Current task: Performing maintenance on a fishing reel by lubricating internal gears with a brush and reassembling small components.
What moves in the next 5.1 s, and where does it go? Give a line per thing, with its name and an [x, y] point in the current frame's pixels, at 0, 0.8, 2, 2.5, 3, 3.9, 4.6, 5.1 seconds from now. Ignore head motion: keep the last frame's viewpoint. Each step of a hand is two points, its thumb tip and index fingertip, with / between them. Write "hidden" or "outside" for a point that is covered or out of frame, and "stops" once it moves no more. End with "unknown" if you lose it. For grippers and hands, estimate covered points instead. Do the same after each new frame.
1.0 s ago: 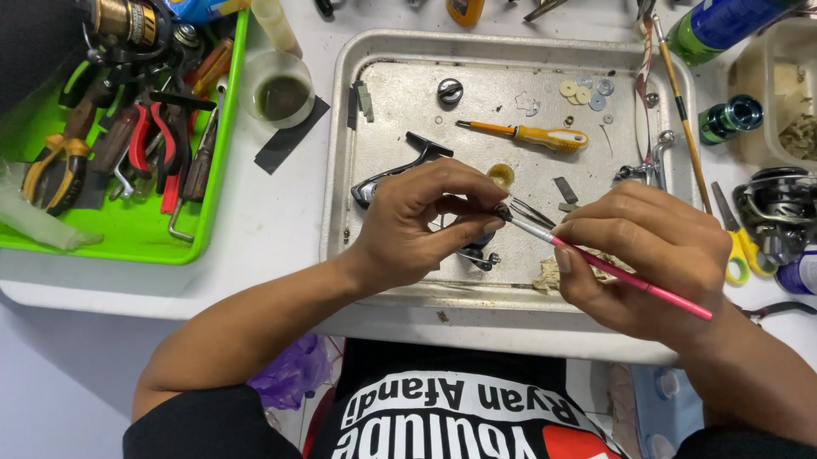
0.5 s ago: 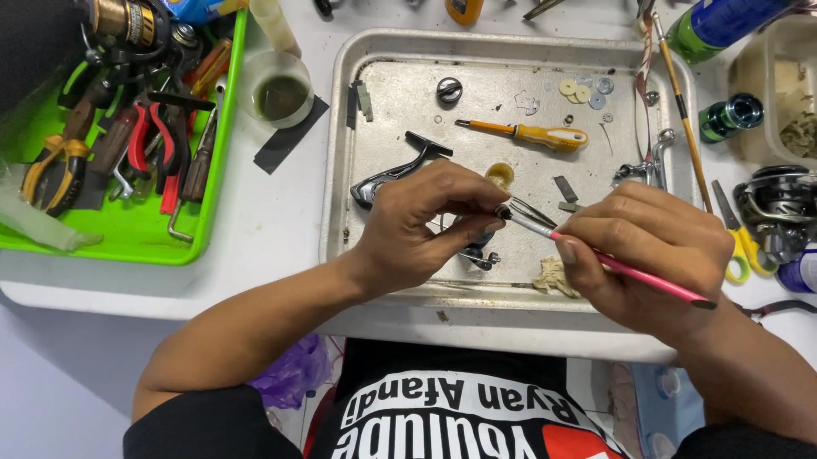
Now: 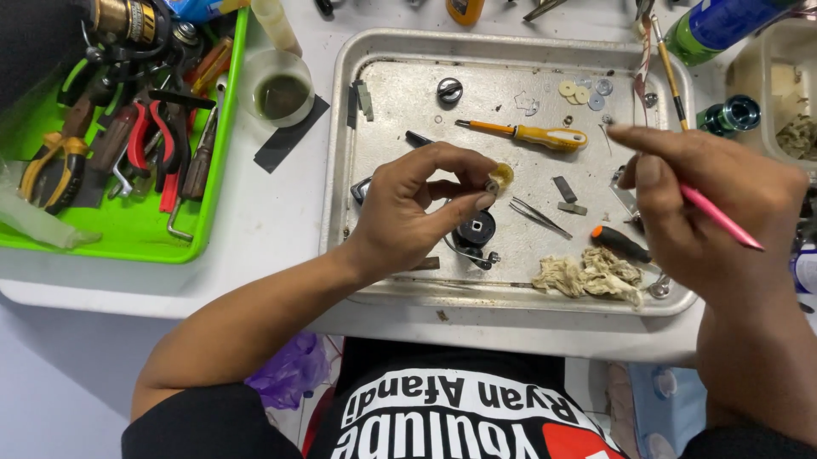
pink-handled brush: [696, 199] hidden [548, 187] stops
small metal bearing: [493, 186] [474, 144] [480, 166] [469, 121] [465, 129] [508, 183] [600, 142] [572, 151]
crumpled dirty rag: [587, 277] [587, 277] [587, 277] [587, 277] [587, 277] [587, 277] [587, 277] [619, 278]
left hand: [488, 201]/[489, 171] [475, 159]/[477, 131] [471, 169]/[488, 145] [458, 132]/[472, 112] [456, 139]/[469, 119] [494, 186]/[512, 166] [542, 261]/[554, 229] [588, 294]/[581, 292]
right hand: [651, 147]/[621, 134] [581, 178]/[565, 164] [549, 184]/[553, 157] unknown

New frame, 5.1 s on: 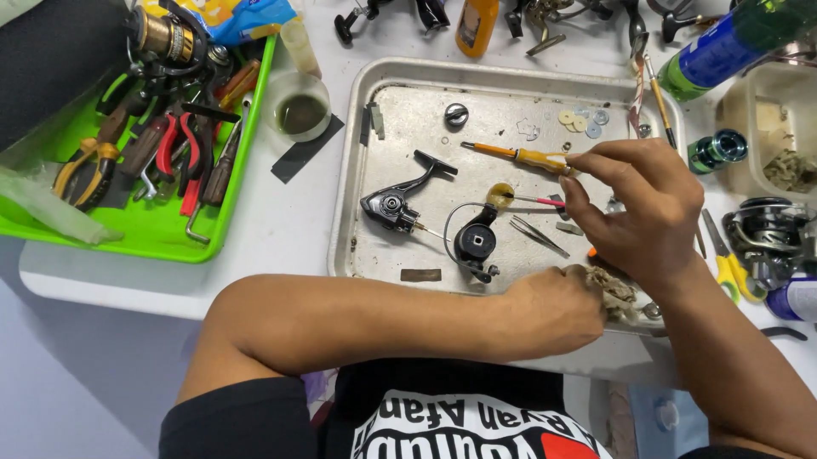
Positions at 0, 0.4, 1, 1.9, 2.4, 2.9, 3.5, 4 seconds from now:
small metal bearing: [566, 171] [566, 174] [564, 189] [567, 241] [544, 253] [523, 256] [514, 260] [514, 261]
black reel rotor with bail wire: [475, 241] [475, 241] [475, 241] [479, 248] [498, 240] [493, 242] stops
crumpled dirty rag: [610, 292] [604, 288] [562, 278] stops
left hand: [583, 311]/[576, 309] [597, 310]/[593, 308] [569, 331]/[589, 331] [481, 287]/[512, 221] [506, 287]/[524, 218] [506, 290]/[519, 231] [505, 293]/[517, 236] [502, 294]/[515, 238]
right hand: [566, 167]/[575, 159] [566, 175]/[579, 164] [566, 192]/[569, 177] [571, 249]/[559, 233] [543, 263]/[542, 241] [523, 264]/[523, 244] [515, 266]/[517, 247] [517, 264]/[521, 251]

